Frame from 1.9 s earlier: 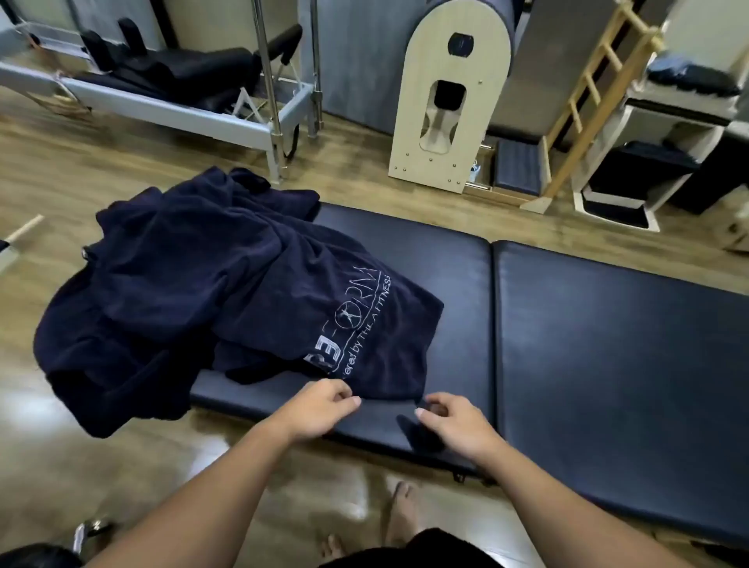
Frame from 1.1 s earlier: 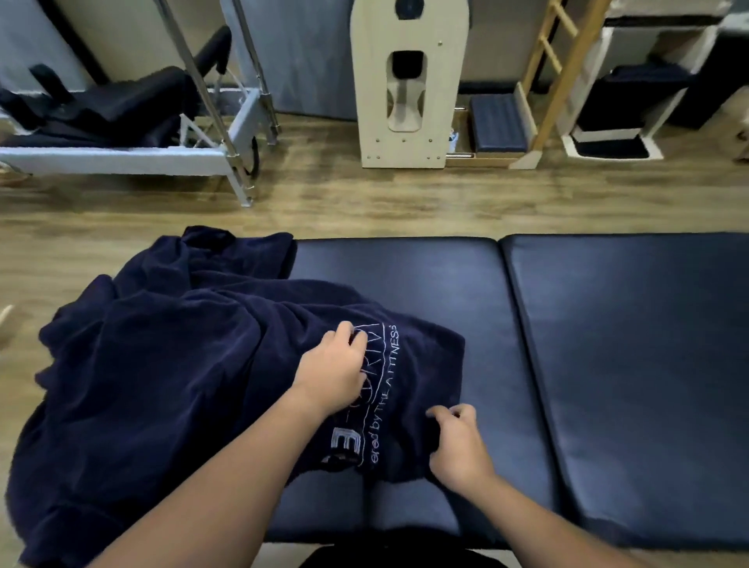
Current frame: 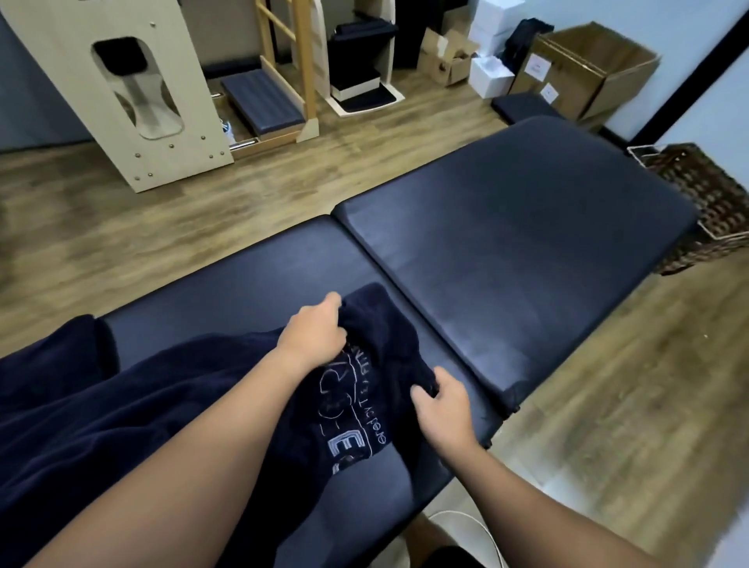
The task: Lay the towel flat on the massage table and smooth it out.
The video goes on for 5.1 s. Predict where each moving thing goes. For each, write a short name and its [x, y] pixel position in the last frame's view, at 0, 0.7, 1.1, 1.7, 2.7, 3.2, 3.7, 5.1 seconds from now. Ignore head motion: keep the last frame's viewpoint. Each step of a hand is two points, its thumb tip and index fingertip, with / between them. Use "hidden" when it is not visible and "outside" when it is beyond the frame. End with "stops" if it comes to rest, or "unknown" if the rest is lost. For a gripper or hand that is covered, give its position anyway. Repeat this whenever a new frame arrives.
navy towel with white logo: [176, 404] [398, 339] [549, 315] [618, 208] [600, 204] [596, 195] [528, 180] [500, 189]
left hand: [334, 329]/[336, 314] [466, 279]/[462, 269] [526, 237]/[527, 225] [583, 173]/[580, 161] [586, 217]/[557, 181] [565, 186]/[548, 173] [550, 205]/[521, 168] [467, 156]/[445, 137]
right hand: [414, 394]/[419, 396] [535, 334]/[555, 349] [611, 273]/[632, 288] [668, 204]/[686, 216] [660, 218]/[670, 216] [655, 206]/[666, 198] [567, 156]/[564, 146] [515, 165]/[511, 140]

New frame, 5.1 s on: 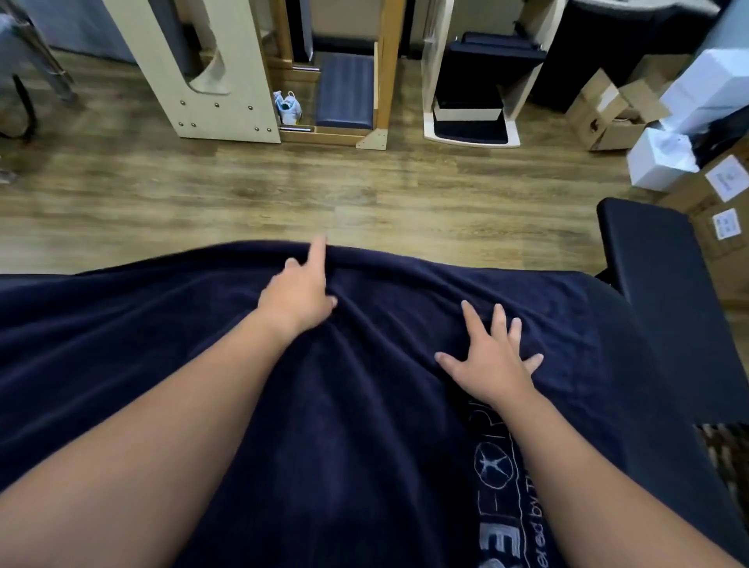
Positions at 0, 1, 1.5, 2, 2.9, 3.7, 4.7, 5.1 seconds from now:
navy towel with white logo: [316, 398] [227, 523] outside outside outside outside outside outside
left hand: [339, 297]/[325, 249] outside outside outside outside outside outside outside
right hand: [436, 352]/[468, 302] outside outside outside outside outside outside outside

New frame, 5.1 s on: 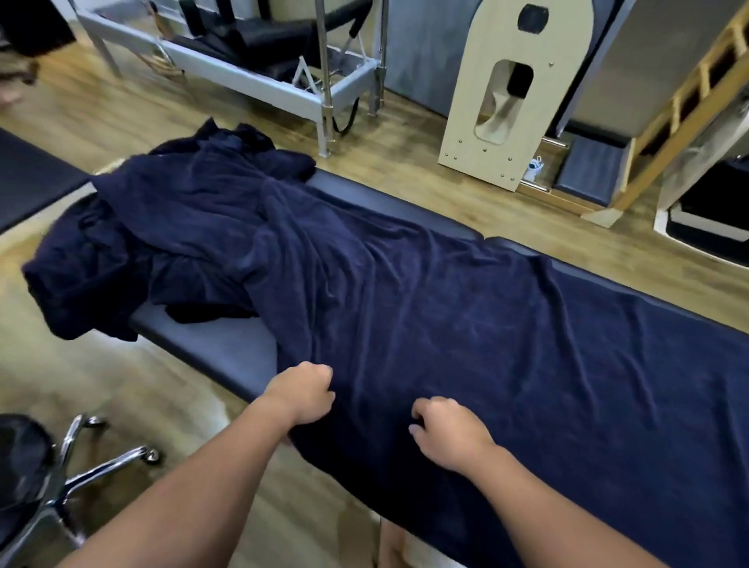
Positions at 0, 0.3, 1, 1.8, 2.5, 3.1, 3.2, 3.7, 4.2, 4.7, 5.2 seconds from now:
navy towel with white logo: [439, 351] [432, 320] [402, 291] [508, 332] [532, 378] [548, 377] [550, 378] [547, 399] [694, 505] outside outside
left hand: [331, 389]/[319, 392] [295, 316]/[287, 315] [320, 254]/[332, 246] [418, 246]/[450, 208] [391, 312]/[403, 301] [414, 261]/[415, 253] [429, 263]/[436, 235] [542, 305]/[570, 230] [739, 377]/outside outside outside
right hand: [412, 422]/[417, 419] [383, 374]/[389, 370] [253, 269]/[279, 239] [452, 373]/[440, 348] [438, 496]/[455, 503] [458, 387]/[482, 399] [468, 409]/[478, 425] outside/[602, 547] outside outside outside

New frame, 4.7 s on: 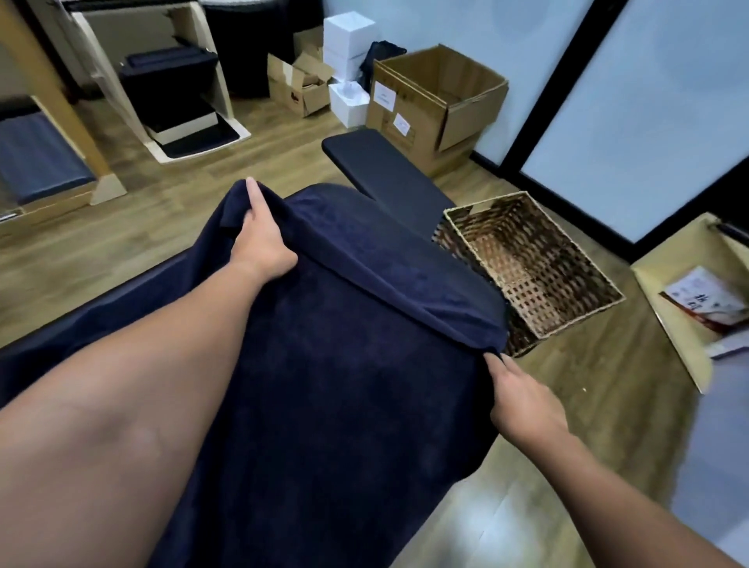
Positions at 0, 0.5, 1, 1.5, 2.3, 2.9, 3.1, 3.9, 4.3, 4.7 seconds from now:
navy towel with white logo: [328, 386] [360, 337] [328, 336] [298, 333] [273, 322] [252, 323] [253, 329] [250, 334] [244, 341] [242, 336]
left hand: [288, 256]/[245, 177] [355, 257]/[359, 189] [322, 330]/[268, 272] [319, 329]/[271, 267] [117, 288]/[107, 291] [123, 283]/[108, 287] [101, 308]/[94, 305] [1, 386]/outside outside [195, 327]/[150, 294]
right hand: [505, 394]/[485, 355] [521, 353]/[513, 340] [391, 317]/[380, 293] [346, 272]/[347, 253] [290, 190]/[299, 185] [238, 307]/[202, 254] [239, 308]/[201, 254] [238, 310]/[200, 254] [238, 310]/[199, 254] [238, 310]/[203, 248]

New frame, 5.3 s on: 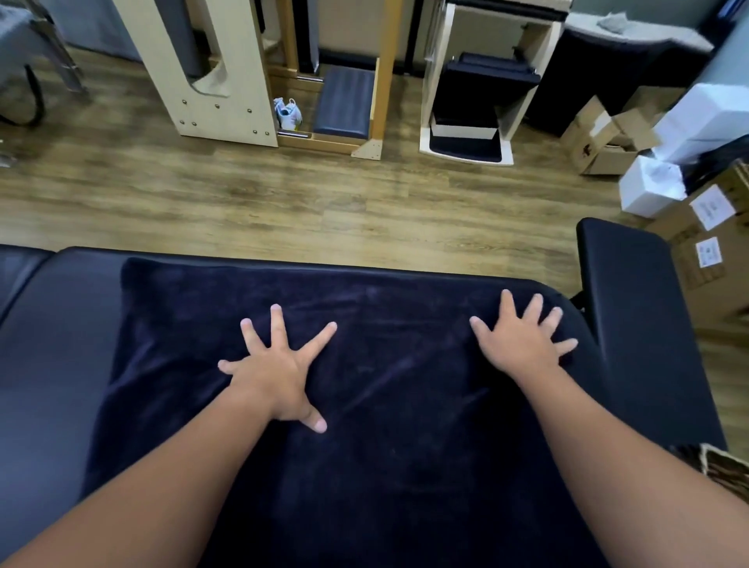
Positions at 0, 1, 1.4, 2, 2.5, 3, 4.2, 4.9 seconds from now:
navy towel with white logo: [357, 422] [369, 503] outside outside outside outside outside outside
left hand: [327, 425]/[331, 319] outside outside outside outside outside outside outside
right hand: [472, 318]/[507, 294] outside outside outside outside outside outside outside

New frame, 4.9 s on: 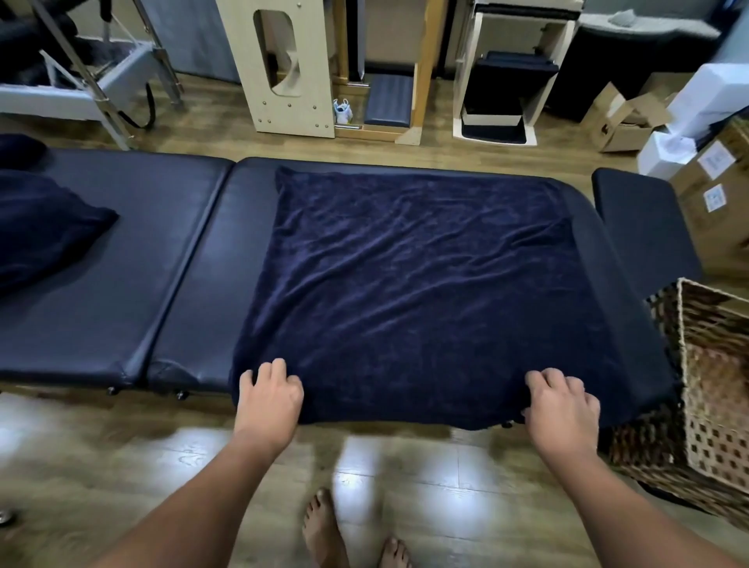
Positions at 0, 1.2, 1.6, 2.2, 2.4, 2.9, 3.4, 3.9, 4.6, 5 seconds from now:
navy towel with white logo: [433, 293] [421, 228] [422, 231] [431, 224] [428, 212] [423, 221] [393, 200] [346, 225] [321, 234] [351, 211]
left hand: [265, 428]/[278, 410] [348, 237]/[340, 220] [325, 266]/[338, 248] [311, 173]/[322, 176] [315, 144]/[323, 144] [314, 228]/[310, 210] [280, 232]/[271, 240] [250, 263]/[242, 269] [206, 271]/[203, 274] [269, 262]/[247, 246]
right hand: [531, 415]/[532, 392] [490, 264]/[486, 241] [523, 289]/[503, 267] [553, 186]/[540, 185] [546, 160]/[536, 160] [451, 217]/[449, 195] [318, 232]/[318, 224] [274, 176]/[249, 172] [249, 152]/[249, 155] [253, 238]/[251, 215]

